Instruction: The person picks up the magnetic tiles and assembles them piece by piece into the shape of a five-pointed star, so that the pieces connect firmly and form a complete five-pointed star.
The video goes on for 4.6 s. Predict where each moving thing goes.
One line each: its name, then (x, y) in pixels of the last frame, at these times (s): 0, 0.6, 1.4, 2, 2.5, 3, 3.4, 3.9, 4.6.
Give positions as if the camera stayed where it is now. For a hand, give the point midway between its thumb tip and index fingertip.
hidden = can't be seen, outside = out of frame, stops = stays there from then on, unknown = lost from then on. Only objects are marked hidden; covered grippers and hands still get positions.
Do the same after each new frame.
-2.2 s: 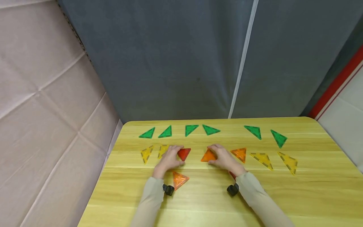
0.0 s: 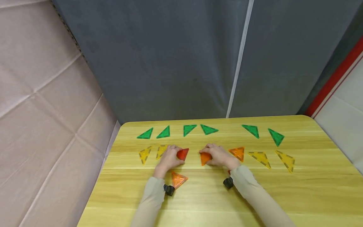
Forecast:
red triangular magnetic tile: (183, 153) (182, 155) (182, 157) (185, 157) (186, 156) (190, 156) stops
orange triangular magnetic tile: (205, 157) (205, 155) (206, 156) (204, 154) (201, 152) stops
left hand: (184, 157) (185, 157) (182, 157) (185, 157) (187, 157) (190, 157) (191, 156) (191, 156) (194, 154)
right hand: (203, 159) (205, 157) (207, 157) (204, 155) (203, 151) (200, 150) (200, 150) (201, 150) (236, 150)

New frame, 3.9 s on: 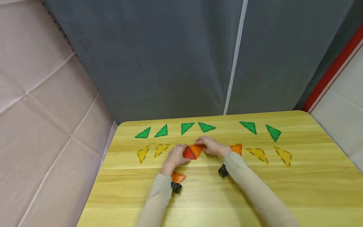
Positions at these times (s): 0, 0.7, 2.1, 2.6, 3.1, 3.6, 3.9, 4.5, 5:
orange triangular magnetic tile: (237, 149) (235, 150) (223, 150) (217, 152) (211, 153) (206, 152) stops
left hand: (190, 154) (193, 152) (192, 152) (193, 152) (193, 152) (194, 152) (194, 152) (184, 155) (175, 169)
right hand: (199, 147) (234, 147) (225, 151) (218, 152) (212, 153) (208, 153) (207, 152) stops

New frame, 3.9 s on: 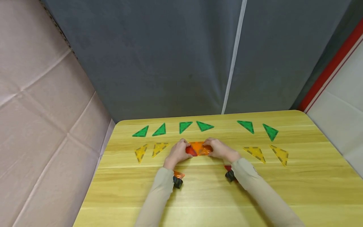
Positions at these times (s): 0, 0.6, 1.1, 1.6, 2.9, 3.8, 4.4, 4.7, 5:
orange triangular magnetic tile: (179, 175) (179, 175) (179, 175) (175, 178) (189, 164) (190, 160) stops
red triangular magnetic tile: (228, 168) (228, 168) (228, 168) (228, 168) (228, 168) (228, 168) (237, 171) (233, 170) (219, 167)
left hand: (192, 151) (182, 153) (173, 168) (173, 180) (188, 168) (191, 160) stops
right hand: (205, 151) (203, 149) (203, 149) (203, 149) (203, 149) (213, 153) (235, 174) (231, 172) (217, 169)

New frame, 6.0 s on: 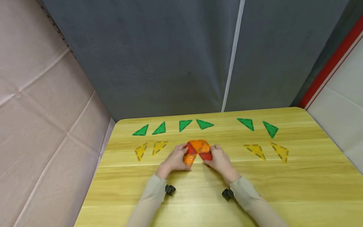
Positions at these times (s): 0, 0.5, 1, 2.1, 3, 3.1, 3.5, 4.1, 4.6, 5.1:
red triangular magnetic tile: (191, 149) (191, 149) (193, 148) (210, 142) stops
orange triangular magnetic tile: (197, 145) (197, 144) (200, 144) (217, 138) stops
orange triangular magnetic tile: (205, 148) (204, 147) (207, 147) (225, 141) stops
orange triangular magnetic tile: (189, 159) (191, 157) (192, 156) (210, 151) stops
red triangular magnetic tile: (206, 157) (204, 155) (208, 154) (226, 149) (228, 151) stops
yellow triangular magnetic tile: (141, 151) (141, 151) (141, 151) (141, 151) (141, 151) (141, 151) (141, 151) (144, 150) (153, 149) (154, 149)
left hand: (190, 159) (191, 157) (193, 155) (211, 150) (158, 147) (151, 148) (140, 152) (144, 153) (153, 152) (153, 151)
right hand: (206, 157) (205, 152) (208, 151) (226, 146) (182, 143) (177, 143) (158, 145) (160, 147) (163, 146) (164, 148)

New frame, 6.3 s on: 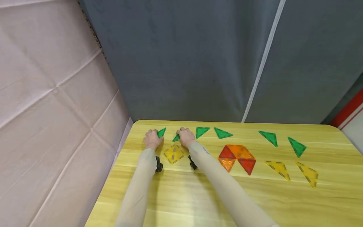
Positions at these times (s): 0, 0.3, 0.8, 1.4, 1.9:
green triangular magnetic tile: (161, 133) (163, 135) (161, 134) (171, 133) (173, 133)
left hand: (159, 135) (160, 137) (162, 135) (171, 134) (171, 134)

